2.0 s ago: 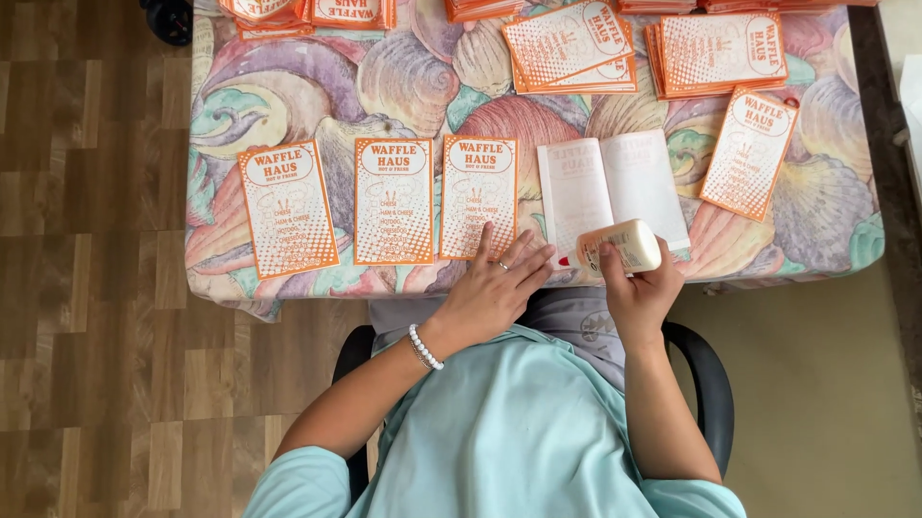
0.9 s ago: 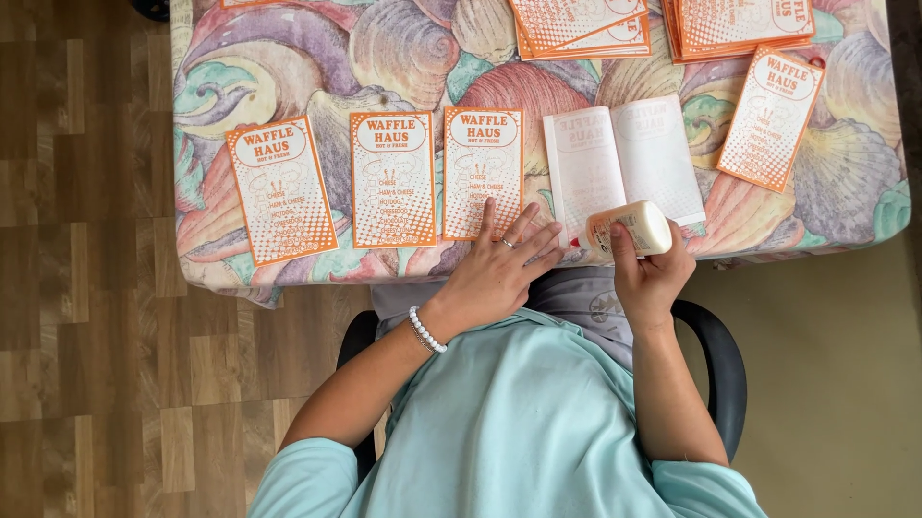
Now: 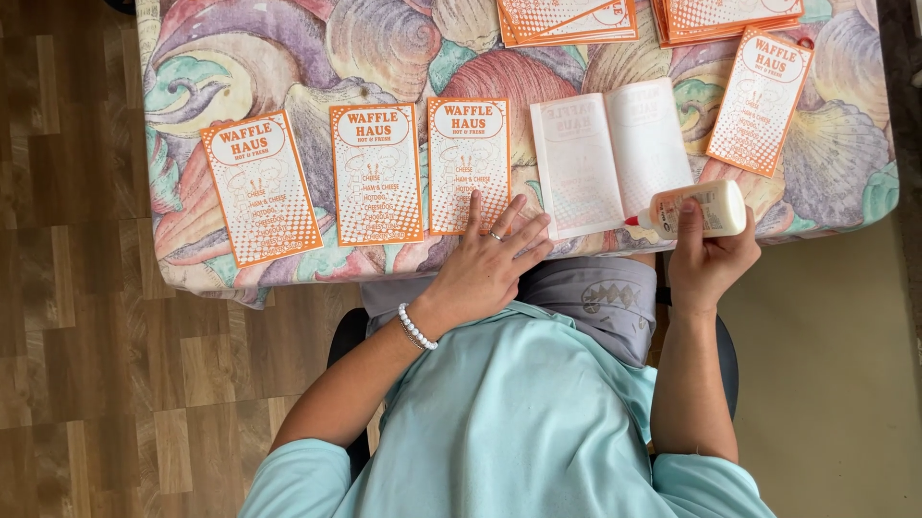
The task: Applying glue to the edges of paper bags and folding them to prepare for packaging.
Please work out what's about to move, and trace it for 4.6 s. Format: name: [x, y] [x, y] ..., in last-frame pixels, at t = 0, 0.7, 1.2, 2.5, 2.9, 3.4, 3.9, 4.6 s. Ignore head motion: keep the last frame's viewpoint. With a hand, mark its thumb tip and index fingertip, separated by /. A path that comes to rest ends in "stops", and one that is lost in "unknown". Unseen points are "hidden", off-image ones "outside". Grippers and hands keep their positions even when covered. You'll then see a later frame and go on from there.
white glue bottle with red tip: [696, 211] [755, 202] [781, 196] [575, 168] [572, 138] [557, 83] [583, 47] [797, 237]
left hand: [514, 277]/[551, 245] [509, 274]/[549, 245] [505, 274]/[547, 246] [512, 254]/[541, 245] [515, 253]/[540, 244] [512, 252]/[539, 245] [507, 267]/[542, 243] [594, 116]/[637, 40]
right hand: [692, 200]/[704, 222] [759, 189]/[770, 196] [783, 183]/[791, 194] [593, 162]/[608, 160] [593, 130]/[609, 129] [579, 70]/[596, 73] [613, 24]/[623, 56] [819, 236]/[814, 249]

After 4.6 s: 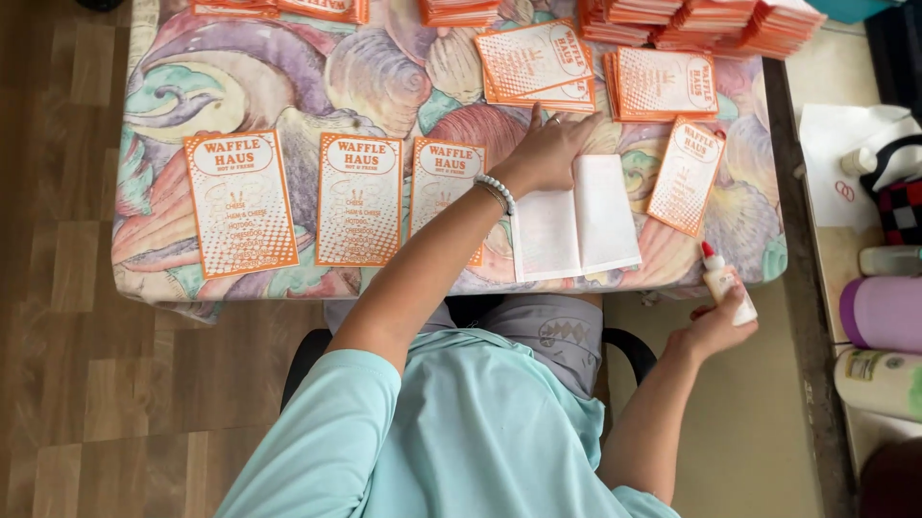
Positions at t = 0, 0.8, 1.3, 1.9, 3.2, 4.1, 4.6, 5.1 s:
white glue bottle with red tip: [728, 289] [746, 263] stops
orange and white Waffle Haus paper bag: [576, 219] [596, 227] [529, 247] [579, 250] [552, 272] [536, 272] [531, 243] [569, 268]
left hand: [565, 171]/[604, 113] [544, 202]/[600, 193] [461, 198]/[470, 174] [572, 248]/[567, 237] [534, 261]/[527, 241] [522, 249]/[518, 249] [473, 221]/[471, 216] [514, 242]/[513, 222]
right hand: [741, 291]/[737, 302] [776, 296]/[784, 297] [569, 237]/[623, 163] [570, 281]/[678, 170] [580, 261]/[643, 198] [575, 243]/[584, 247] [579, 259]/[607, 219] [630, 264]/[683, 214]

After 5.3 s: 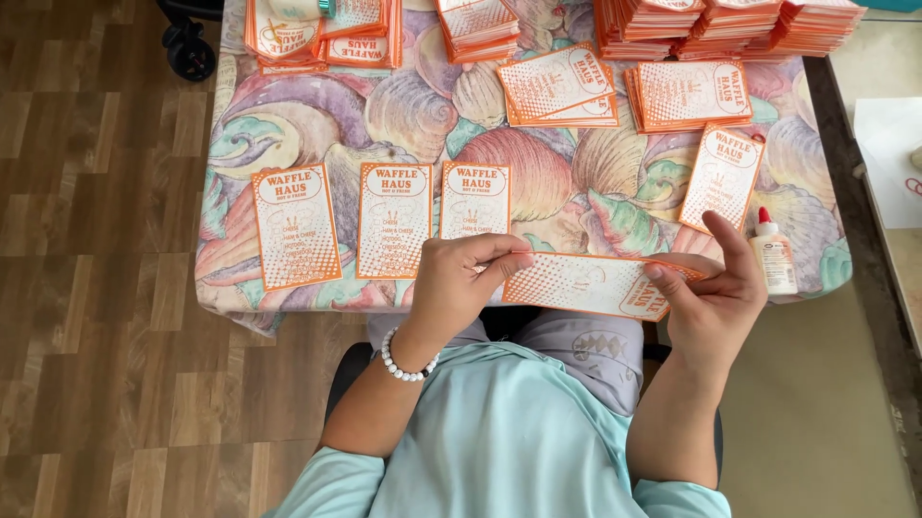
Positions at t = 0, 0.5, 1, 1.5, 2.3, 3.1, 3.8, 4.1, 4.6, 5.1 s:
orange and white Waffle Haus paper bag: [594, 285] [600, 277] [599, 282] [592, 273] [561, 270] [579, 285] [552, 279] [565, 271] [589, 198] [760, 162]
left hand: [529, 258]/[525, 251] [527, 258]/[525, 255] [523, 256]/[522, 252] [522, 249]/[519, 247] [505, 242]/[507, 243] [506, 255]/[500, 255] [540, 257]/[537, 256] [504, 248]/[503, 246] [503, 212]/[502, 209] [522, 241]/[523, 230]
right hand: [647, 265]/[713, 216] [671, 264]/[752, 201] [684, 259]/[763, 203] [673, 241]/[742, 190] [617, 249]/[624, 252] [670, 265]/[743, 212] [553, 260]/[561, 243] [638, 240]/[654, 247] [601, 279]/[595, 261] [756, 219]/[750, 229]

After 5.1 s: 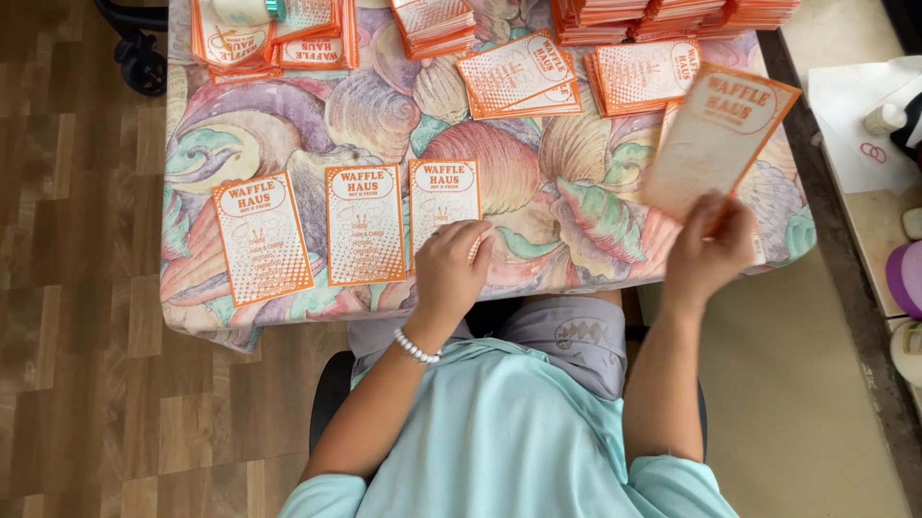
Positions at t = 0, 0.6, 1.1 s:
orange and white Waffle Haus paper bag: [716, 141] [705, 143] [690, 155]
orange and white Waffle Haus paper bag: [445, 214] [445, 214] [482, 195]
left hand: [492, 237]/[492, 226] [483, 265]/[481, 261] [516, 231]/[512, 237]
right hand: [717, 197]/[712, 208] [648, 188]/[673, 172] [647, 202]/[665, 190]

